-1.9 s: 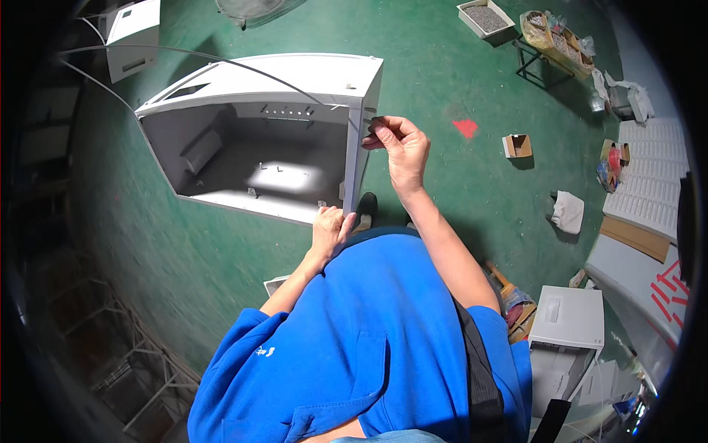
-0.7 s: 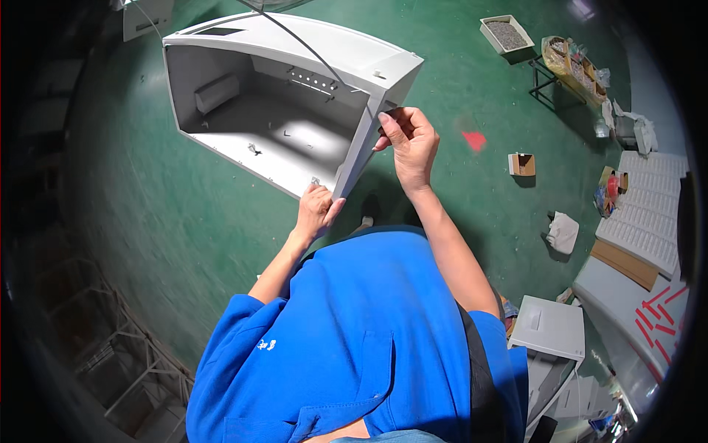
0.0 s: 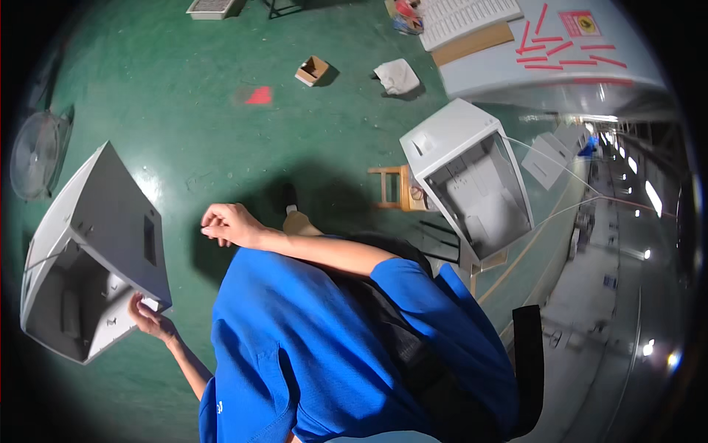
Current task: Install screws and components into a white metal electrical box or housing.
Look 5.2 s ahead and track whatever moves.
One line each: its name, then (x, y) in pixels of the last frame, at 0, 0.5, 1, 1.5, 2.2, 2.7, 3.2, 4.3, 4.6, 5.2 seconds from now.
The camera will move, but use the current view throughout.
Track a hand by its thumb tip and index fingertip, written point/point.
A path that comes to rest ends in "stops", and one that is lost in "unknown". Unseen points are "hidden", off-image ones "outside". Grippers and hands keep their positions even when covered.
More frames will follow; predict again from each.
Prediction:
white metal electrical box: (94, 255) (219, 286) stops
white metal electrical box: (470, 183) (470, 183) (470, 183) (472, 200) (441, 159) (439, 172) (433, 198) (441, 208) (422, 204) (409, 197)
left hand: (136, 302)/(133, 293) (243, 202)/(245, 190) (424, 210)/(432, 207) (437, 247)/(445, 240) (422, 197)/(424, 196) (424, 257)/(425, 255) (428, 262)/(429, 258) (436, 222)/(432, 220) (399, 218)/(398, 216) (386, 224)/(383, 223)
right hand: (207, 229)/(209, 227) (358, 239)/(357, 239) (446, 263)/(441, 262) (452, 264)/(448, 260) (490, 276)/(488, 276) (478, 254)/(477, 249) (489, 260)/(488, 258) (482, 246)/(482, 242) (471, 251)/(470, 249) (463, 251)/(461, 246)

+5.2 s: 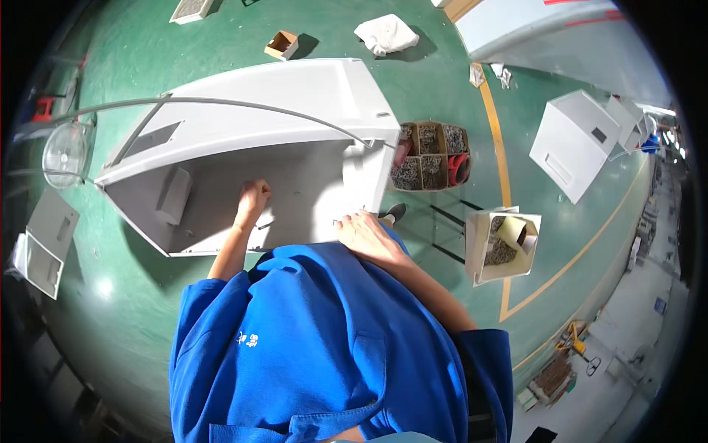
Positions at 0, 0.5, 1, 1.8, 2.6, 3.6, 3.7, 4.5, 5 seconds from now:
white metal electrical box: (252, 161) (247, 154) (249, 168) (316, 262) stops
white metal electrical box: (575, 144) (575, 144) (575, 144) (575, 144) (575, 144) (575, 144) (575, 144) (575, 144) (509, 105)
red plastic stool: (352, 232) (352, 232) (352, 232) (352, 232) (354, 251) hidden hidden hidden hidden
left hand: (270, 194)/(267, 193) (269, 184)/(263, 174) (293, 161)/(288, 156) (383, 221)/(380, 224) (353, 248)/(351, 254) (380, 205)/(379, 204) (385, 206)/(384, 206) (509, 230)/(513, 228) (515, 215)/(525, 213)
right hand: (347, 233)/(347, 226) (342, 236)/(340, 231) (388, 227)/(384, 221) (419, 247)/(422, 245) (446, 249)/(449, 248) (491, 229)/(492, 230) (489, 228)/(493, 227) (483, 236)/(481, 236) (502, 249)/(499, 249)

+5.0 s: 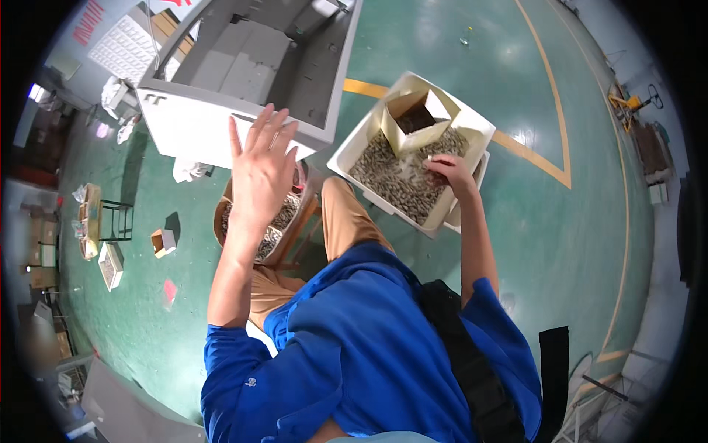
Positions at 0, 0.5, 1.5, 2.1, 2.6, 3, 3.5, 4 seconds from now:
white metal electrical box: (252, 78) (230, 98) (227, 139) (229, 145) (220, 154) (206, 167) (215, 172) (219, 196)
handful of small fasteners: (429, 162) (431, 164) (410, 173) hidden hidden hidden hidden (424, 124)
left hand: (288, 149)/(292, 125) (248, 187)/(250, 165) (215, 245)/(217, 234) (221, 252)/(222, 243) (207, 265)/(206, 255) (235, 254)/(234, 247) (324, 186)/(319, 159) (314, 199)/(309, 178)
right hand: (428, 163)/(428, 168) (440, 156)/(423, 153) (410, 177)/(408, 178) (402, 184)/(405, 184) (416, 196)/(417, 192) (429, 197)/(426, 192) (430, 184)/(431, 183) (424, 122)/(421, 116)

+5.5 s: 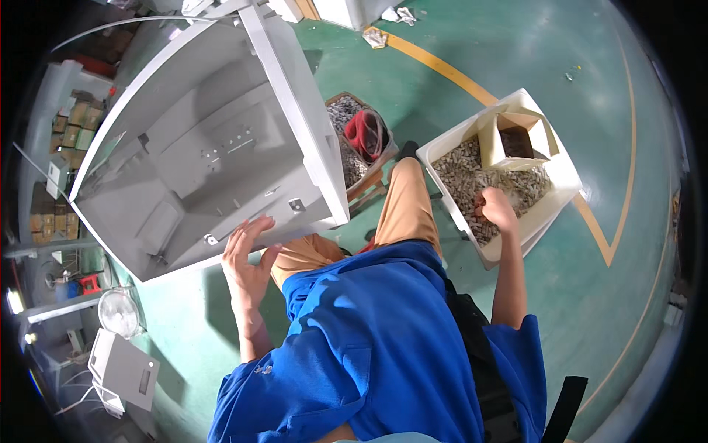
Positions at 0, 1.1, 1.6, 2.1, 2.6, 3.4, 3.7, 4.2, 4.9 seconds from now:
white metal electrical box: (210, 150) (240, 181) (225, 186) (203, 198) (157, 218) (146, 261) (150, 275) (109, 302) (165, 255)
handful of small fasteners: hidden (520, 195) (528, 180) (536, 164) hidden hidden hidden hidden (488, 184)
left hand: (279, 244)/(269, 221) (319, 270)/(297, 256) (299, 277)/(281, 255) (279, 273)/(255, 256) (267, 266)/(255, 260) (241, 277)/(215, 256) (233, 317)/(200, 294) (174, 327)/(163, 329) (257, 236)/(259, 230)
right hand: (480, 210)/(481, 206) (512, 192)/(511, 182) (495, 217)/(495, 216) (526, 158)/(532, 150) (486, 206)/(488, 211) (519, 200)/(531, 183) (514, 191)/(526, 178) (483, 194)/(481, 195) (497, 176)/(486, 169)

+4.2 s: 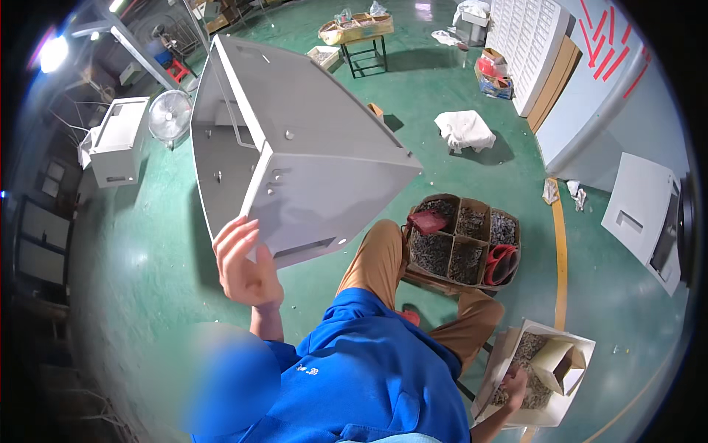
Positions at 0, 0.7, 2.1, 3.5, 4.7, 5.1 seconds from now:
white metal electrical box: (290, 155) (248, 150) stops
handful of small fasteners: hidden (525, 374) hidden hidden hidden (570, 359)
left hand: (264, 241)/(254, 230) (378, 245)/(385, 242) (383, 274)/(385, 272) stops
right hand: (508, 374)/(506, 373) (535, 375)/(533, 364) (518, 352)/(515, 353) (515, 343)/(520, 343) (521, 335)/(522, 339) (589, 373)/(584, 347)

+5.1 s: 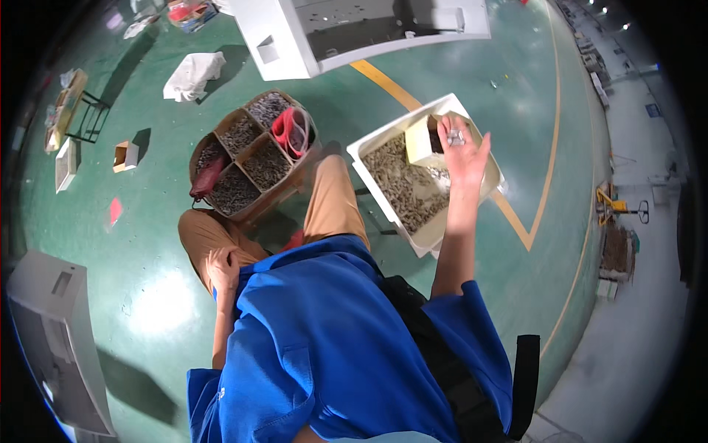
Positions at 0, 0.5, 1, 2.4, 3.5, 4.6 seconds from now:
left hand: (232, 253)/(235, 249) (233, 252)/(235, 249) (234, 252)/(235, 249) (233, 251)/(234, 248) (233, 252)/(234, 249) (262, 247)/(266, 240)
right hand: (487, 131)/(456, 117) (434, 179)/(432, 179) (414, 177)/(411, 178) (421, 185)/(421, 180) (417, 194)/(417, 192) (432, 179)/(432, 180)

